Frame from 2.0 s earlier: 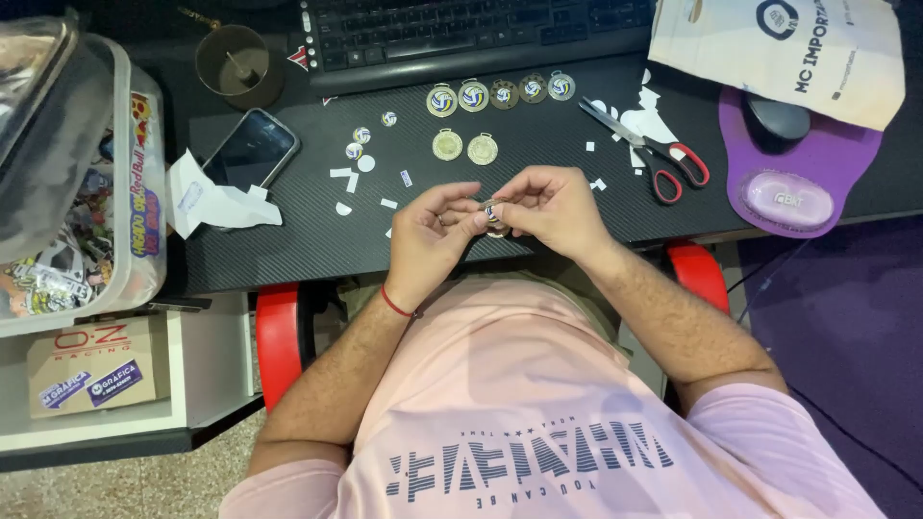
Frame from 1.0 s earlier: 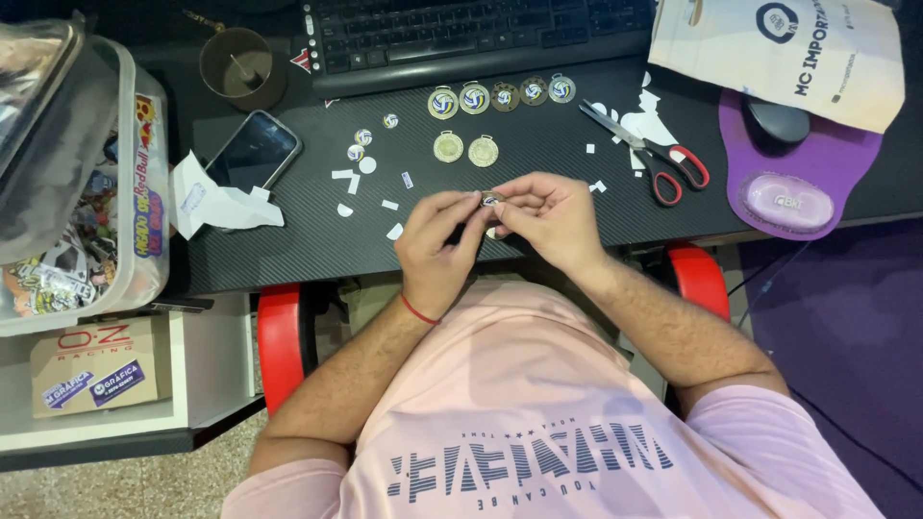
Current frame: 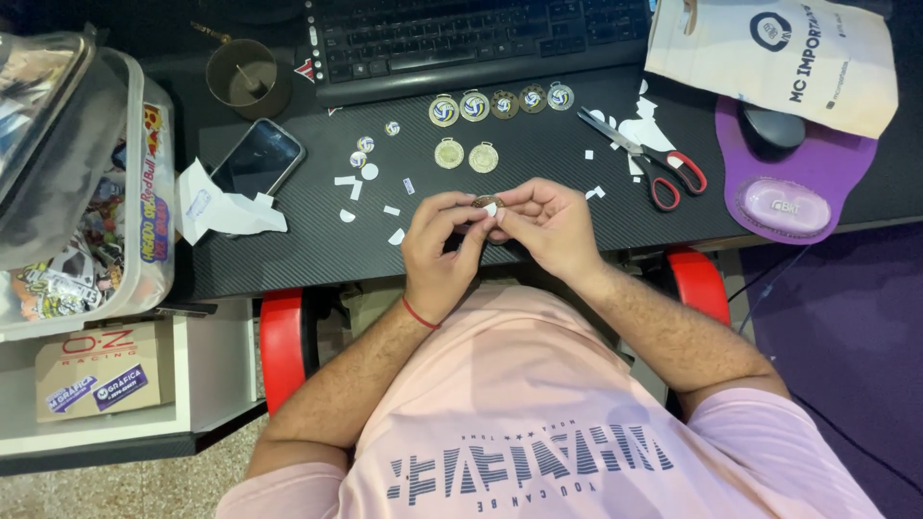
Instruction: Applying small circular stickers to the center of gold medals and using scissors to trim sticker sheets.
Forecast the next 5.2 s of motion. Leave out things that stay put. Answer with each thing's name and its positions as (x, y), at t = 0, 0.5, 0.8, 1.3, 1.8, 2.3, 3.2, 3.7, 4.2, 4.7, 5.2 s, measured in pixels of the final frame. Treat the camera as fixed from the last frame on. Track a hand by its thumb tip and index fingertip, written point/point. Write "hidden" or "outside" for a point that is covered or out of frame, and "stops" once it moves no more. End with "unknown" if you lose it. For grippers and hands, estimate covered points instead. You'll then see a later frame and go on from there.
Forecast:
bronze medal: (485, 203) (484, 211) (483, 211) (502, 213) (504, 226) (471, 247) stops
small rectangular purple label: hidden hidden hidden hidden hidden hidden (389, 250) (470, 246) (470, 233) stops
left hand: (487, 216)/(484, 211) (461, 206)/(455, 186) (477, 208)/(473, 198) (483, 236)/(496, 244) (431, 218)/(423, 200) (346, 231)/(353, 225) (389, 278)/(390, 280) (456, 245)/(461, 237) (467, 243)/(469, 233) (468, 254)/(471, 242) (470, 253)/(473, 234)
right hand: (495, 213)/(495, 198) (493, 220)/(490, 201) (491, 220)/(485, 202) (511, 203)/(506, 180) (507, 213)/(503, 195) (477, 234)/(465, 227) (524, 193)/(517, 193) (475, 246)/(467, 234) (476, 249)/(470, 232) (479, 244)/(473, 229) (478, 245)/(477, 226)

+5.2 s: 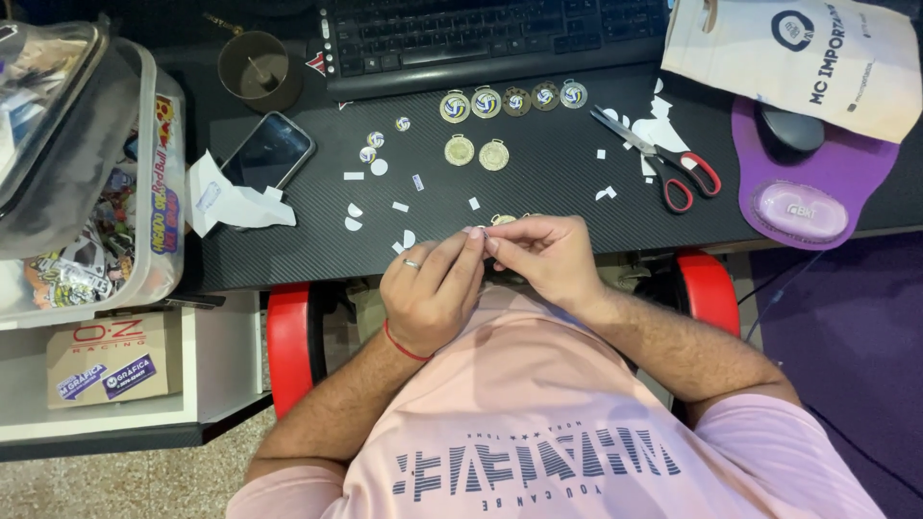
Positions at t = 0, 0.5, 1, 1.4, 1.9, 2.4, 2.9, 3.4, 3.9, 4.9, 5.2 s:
small rectangular purple label: (479, 231) (480, 231) (497, 254) (483, 230) (490, 244) (482, 246) stops
left hand: (479, 253)/(482, 234) (478, 254)/(485, 241) (491, 250)/(487, 244) (470, 240)/(470, 232) (483, 252)/(482, 241) (471, 278)/(474, 266) (477, 267)/(473, 258) stops
right hand: (486, 244)/(485, 225) (489, 246)/(485, 227) (495, 252)/(492, 238) (611, 151)/(613, 142) (500, 241)/(498, 237) (489, 240)/(499, 242) (484, 231)/(498, 243) stops

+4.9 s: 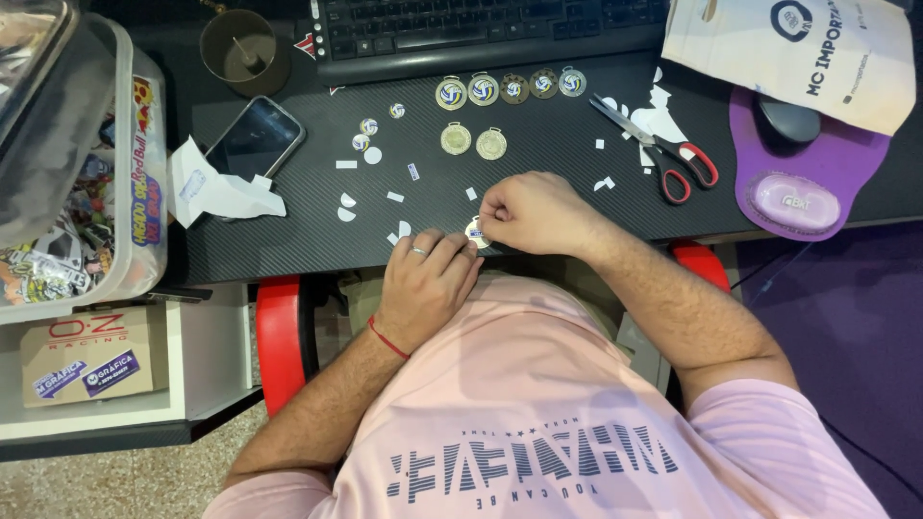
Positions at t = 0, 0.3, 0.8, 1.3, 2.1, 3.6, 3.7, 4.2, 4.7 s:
bronze medal: (476, 234) (476, 234) (476, 234) (477, 235) (477, 236) (474, 249) (485, 246) (561, 149) (606, 74)
left hand: (482, 254)/(473, 250) (482, 254)/(473, 250) (483, 254)/(474, 250) (482, 255)/(472, 253) (482, 254)/(472, 253) (465, 250)/(472, 240) (478, 240)/(484, 236) (510, 252)/(501, 211) (507, 262)/(511, 247)
right hand: (479, 223)/(501, 233) (481, 222)/(501, 233) (481, 222)/(501, 230) (483, 221)/(500, 231) (478, 224)/(496, 230) (514, 241)/(509, 226) (511, 253)/(505, 223) (571, 137)/(574, 131) (606, 66)/(606, 58)

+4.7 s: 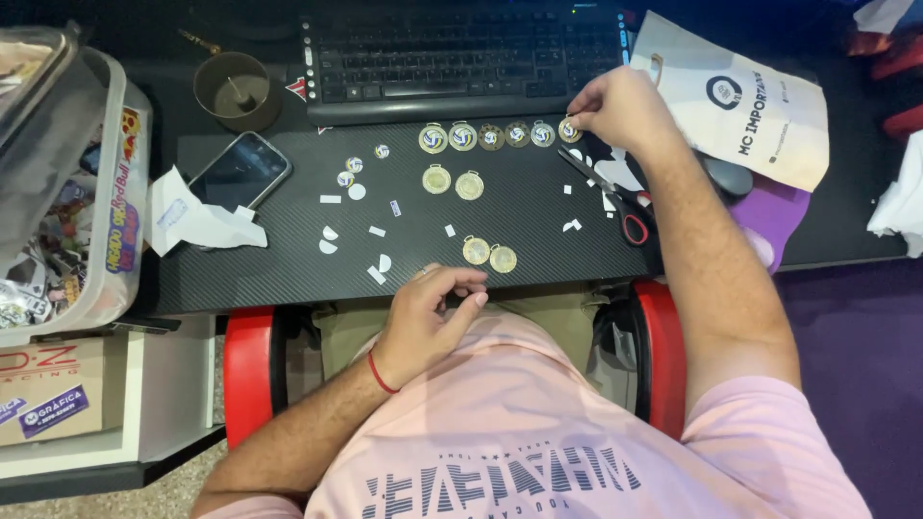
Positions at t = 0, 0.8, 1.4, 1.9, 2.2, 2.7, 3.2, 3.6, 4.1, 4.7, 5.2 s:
round volleyball sticker: (346, 179) (346, 179) (346, 179) (346, 179) (346, 179) (346, 179) (346, 179) (346, 179) (346, 179) (346, 179) (369, 201)
left hand: (481, 296)/(485, 282) (444, 292)/(442, 291) (424, 292)/(427, 285) (413, 264)/(411, 253) (380, 241)/(375, 229) (418, 261)/(401, 230) (443, 294)/(432, 274) (401, 249)/(401, 250) (349, 220)/(353, 218) (350, 213)/(350, 198) (361, 192)/(362, 195)
right hand: (570, 123)/(570, 116) (511, 251)/(508, 235) (477, 282)/(468, 270) (514, 218)/(511, 215) (581, 203)/(583, 187) (440, 313)/(442, 275) (556, 219)/(554, 215) (561, 211)/(564, 196) (553, 214)/(556, 210) (516, 247)/(514, 244) (514, 247)/(514, 244)

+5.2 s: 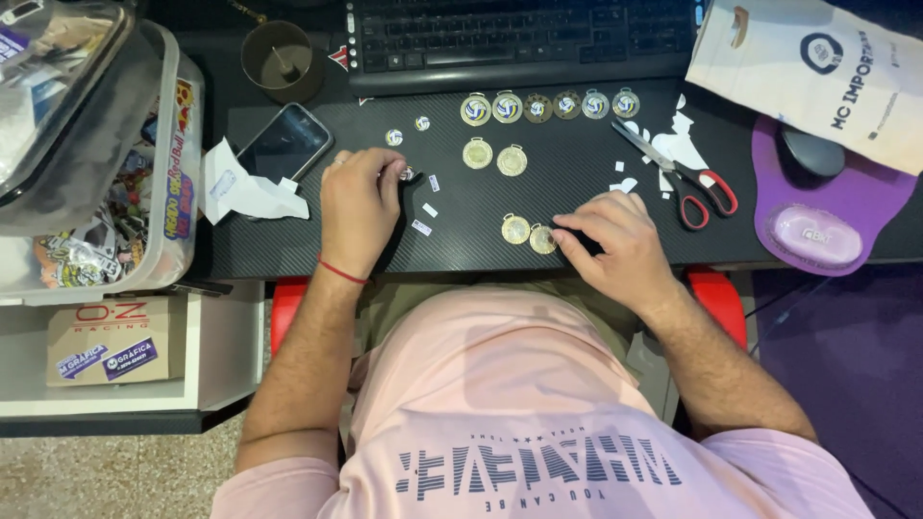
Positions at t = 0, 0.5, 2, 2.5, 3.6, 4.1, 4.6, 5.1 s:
blank gold medal: (515, 229) (515, 229) (515, 229) (515, 229) (498, 232) stops
left hand: (400, 163)/(400, 166) (340, 161)/(351, 148) (388, 240)/(374, 216) (373, 251)/(379, 251) (512, 280)/(514, 248) (439, 233)/(413, 195) (438, 228)/(399, 195) (395, 170)/(412, 170)
right hand: (556, 226)/(556, 223) (558, 227)/(556, 224) (547, 241)/(549, 223) (547, 244)/(550, 222) (533, 236)/(548, 220) stops

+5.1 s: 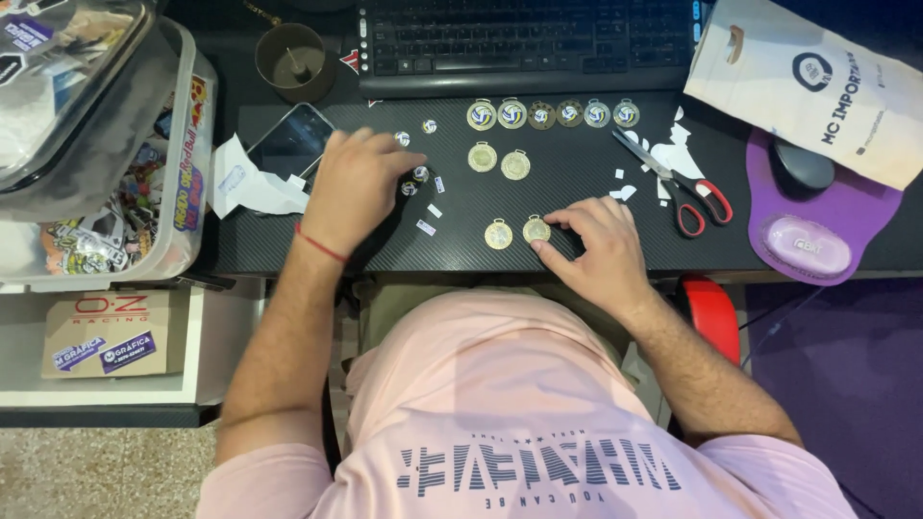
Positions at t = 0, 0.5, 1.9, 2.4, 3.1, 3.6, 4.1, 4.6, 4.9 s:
round volleyball sticker: (408, 187) (426, 170) (525, 247) (523, 244) (532, 244) (533, 265) (533, 262) (523, 253) (525, 252)
left hand: (402, 168)/(419, 169) (424, 170)/(423, 165) (520, 272)/(530, 256) (520, 277)/(534, 253) (525, 271)/(539, 251) (521, 289)/(537, 274) (534, 274)/(528, 260) (518, 259)/(520, 252) (518, 255)/(524, 252)
right hand: (537, 239)/(548, 222) (540, 238)/(548, 221) (532, 263)/(530, 240) (532, 262)/(529, 239) (536, 259)/(532, 233) (538, 271)/(531, 264) (538, 268)/(537, 264) (574, 249)/(579, 223) (695, 211)/(701, 188)

